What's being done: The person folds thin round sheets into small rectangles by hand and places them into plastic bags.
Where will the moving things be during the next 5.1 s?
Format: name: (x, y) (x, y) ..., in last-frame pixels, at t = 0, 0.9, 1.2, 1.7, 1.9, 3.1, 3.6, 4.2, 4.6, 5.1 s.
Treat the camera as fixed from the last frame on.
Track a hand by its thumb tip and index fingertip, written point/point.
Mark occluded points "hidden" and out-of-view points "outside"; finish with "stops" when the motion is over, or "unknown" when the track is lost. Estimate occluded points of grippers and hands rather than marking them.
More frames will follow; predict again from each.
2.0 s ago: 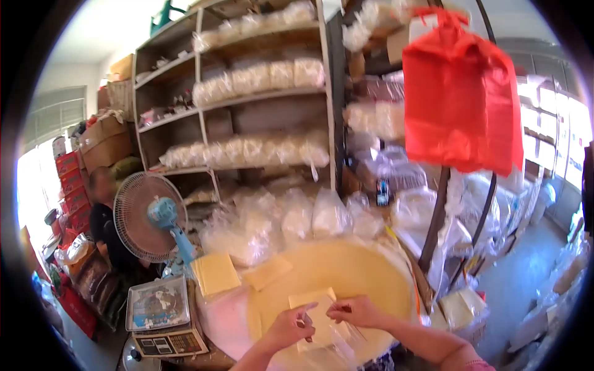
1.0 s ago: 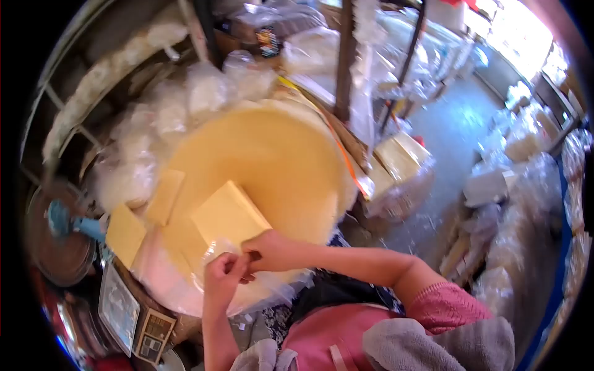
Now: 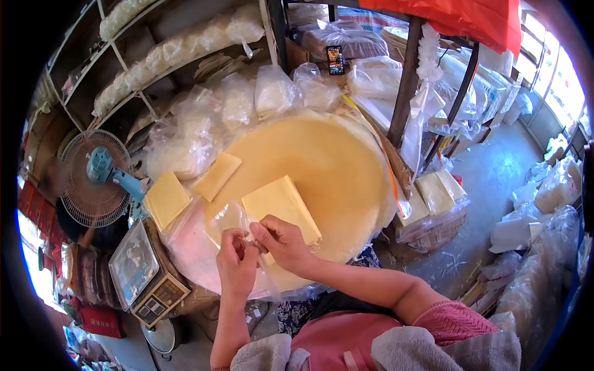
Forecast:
clear plastic zip bag: (243, 243) (218, 225) (207, 226) (192, 220) (201, 222) (273, 225) (274, 218) (274, 218) (239, 228) (221, 232)
left hand: (252, 243)/(249, 242) (226, 240)/(224, 230) (217, 239)/(216, 231) (186, 231)/(184, 221) (207, 235)/(206, 224) (274, 232)/(269, 227) (288, 242)/(287, 232) (312, 264)/(311, 259) (283, 261)/(283, 255) (220, 242)/(216, 238)
right hand: (257, 226)/(262, 240) (343, 347)/(323, 342) (364, 366)/(344, 363) (344, 366)/(321, 361) (424, 348)/(395, 354) (298, 236)/(285, 235) (287, 242)/(282, 234) (261, 239)/(265, 188) (238, 241)/(231, 212) (289, 207)/(302, 203)

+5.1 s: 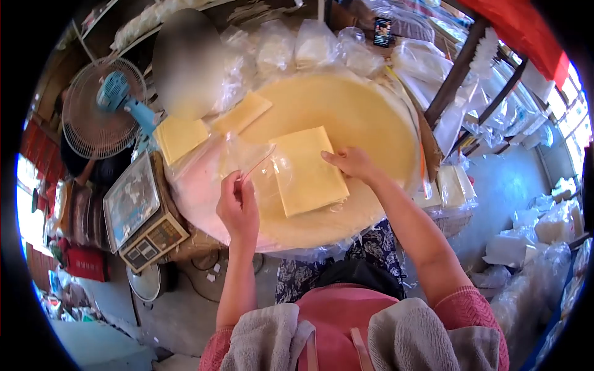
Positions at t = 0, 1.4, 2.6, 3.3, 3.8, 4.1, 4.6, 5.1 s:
clear plastic zip bag: (249, 169) (268, 168) (278, 160) (301, 137) (326, 117) (327, 126) (323, 123) (335, 119)
thick stack of folded yellow sheets: (308, 171) (340, 204) (314, 208) (317, 189) (328, 155) (326, 166) (322, 164) (331, 162)
left hand: (246, 180)/(241, 176) (299, 179)/(296, 169) (310, 195)/(317, 178) (303, 195)/(284, 178) (317, 177)/(303, 156) (319, 195)/(308, 168) (318, 198)/(311, 179) (315, 184)/(295, 151)
right hand: (323, 158)/(335, 158) (350, 195)/(343, 182) (313, 184)/(318, 168) (331, 180)/(338, 162) (346, 181)/(344, 150) (343, 197)/(342, 162) (344, 198)/(342, 159) (344, 179)/(346, 148)

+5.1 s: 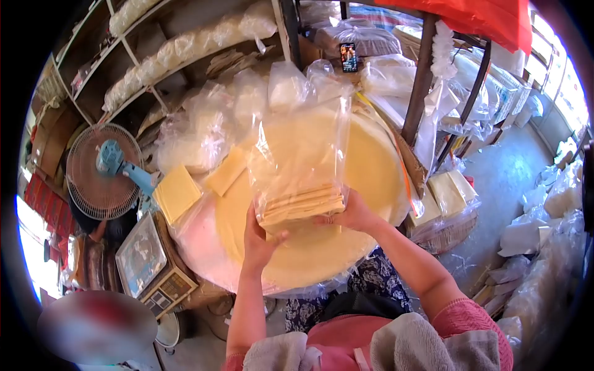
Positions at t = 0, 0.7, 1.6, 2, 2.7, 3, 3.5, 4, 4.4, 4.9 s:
clear plastic zip bag: (299, 167) (306, 206) (304, 220) (303, 202) (292, 188) (285, 204) (289, 203) (288, 206) stops
thick stack of folded yellow sheets: (301, 209) (305, 212) (304, 222) (303, 200) (295, 191) (292, 214) (290, 215) (292, 217) stops
left hand: (291, 231)/(270, 203) (292, 234)/(286, 220) (297, 242)/(293, 227) (297, 241)/(281, 232) (247, 198)/(247, 192) (225, 177)/(226, 166) (256, 210)/(256, 196) (241, 208)/(231, 201) (277, 219)/(255, 189) (275, 217)/(259, 194)
right hand: (316, 222)/(315, 192) (325, 232)/(323, 201) (329, 233)/(326, 210) (331, 226)/(334, 212) (332, 167)/(336, 175) (323, 147)/(331, 158) (324, 156)/(332, 153) (338, 184)/(338, 183) (340, 170)/(341, 160) (339, 176)/(342, 169)

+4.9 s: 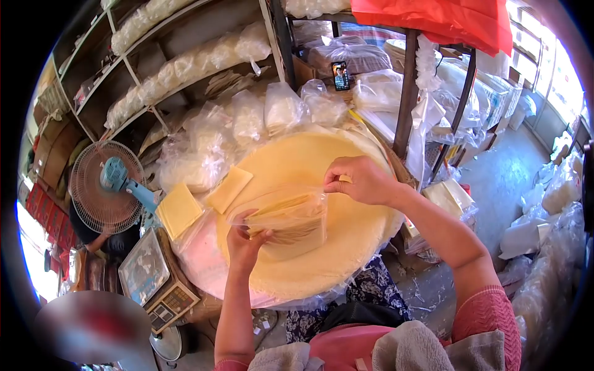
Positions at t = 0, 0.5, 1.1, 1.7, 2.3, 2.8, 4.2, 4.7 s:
clear plastic zip bag: (286, 221) (285, 222) (286, 227) (286, 229) (284, 232) (282, 236) (284, 234) (282, 241)
thick stack of folded yellow sheets: (291, 227) (291, 228) (291, 231) (291, 233) (290, 236) (291, 240) (288, 246) (286, 246)
left hand: (272, 230)/(256, 210) (272, 232)/(257, 212) (273, 234)/(259, 217) (271, 236)/(260, 218) (273, 237)/(260, 220) (273, 238)/(261, 221) (271, 245)/(261, 229) (263, 240)/(252, 223)
right hand: (329, 190)/(331, 184) (322, 194)/(327, 187) (310, 202)/(317, 197) (300, 208)/(307, 203) (291, 214)/(296, 208) (281, 222)/(287, 214) (262, 237)/(265, 230) (252, 231)/(258, 220)

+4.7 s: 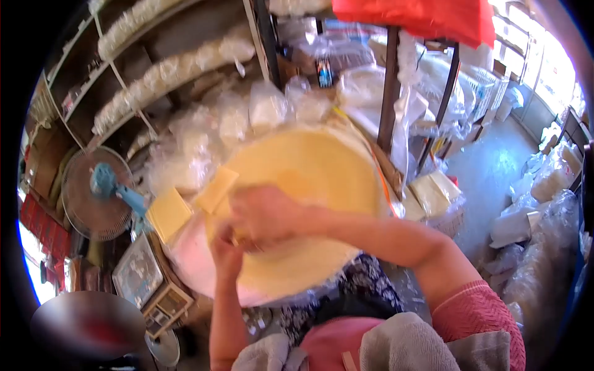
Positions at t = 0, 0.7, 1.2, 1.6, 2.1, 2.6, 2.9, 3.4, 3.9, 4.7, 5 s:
clear plastic zip bag: (269, 237) (298, 241) (297, 238) (297, 238) (295, 237) (295, 236) (295, 237) (295, 237) (312, 255) (451, 206) (463, 180)
thick stack of folded yellow sheets: (274, 241) (291, 243) (290, 241) (290, 241) (290, 240) (290, 239) (290, 240) (290, 240) (308, 253) (450, 205) (462, 180)
left hand: (251, 236)/(240, 220) (311, 242)/(300, 222) (311, 242)/(300, 223) unknown
right hand: (240, 227)/(246, 217) (317, 204)/(323, 208) (316, 202)/(320, 206) (318, 205)/(322, 208) (318, 206)/(323, 209) (315, 202)/(320, 206) (312, 199)/(318, 204) (307, 191)/(309, 195) (330, 306)/(317, 307) (459, 224)/(456, 220) (468, 192)/(469, 191)

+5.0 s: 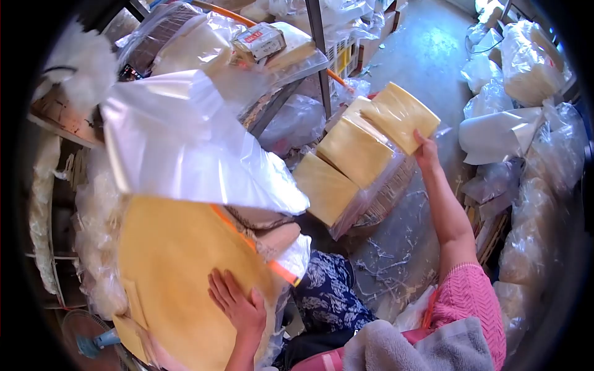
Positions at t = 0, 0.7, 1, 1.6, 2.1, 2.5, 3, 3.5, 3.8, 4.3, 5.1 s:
clear plastic zip bag: (402, 118) (377, 117) (377, 119) (377, 119) (377, 119) (377, 119) (377, 119) (377, 117) (376, 116) (374, 116) (304, 242)
thick stack of folded yellow sheets: (400, 117) (375, 117) (376, 119) (376, 119) (376, 119) (376, 119) (376, 119) (376, 117) (375, 117) (374, 116) (303, 242)
right hand: (416, 130)/(416, 124) (392, 132)/(400, 132) (405, 174)/(409, 168) unknown

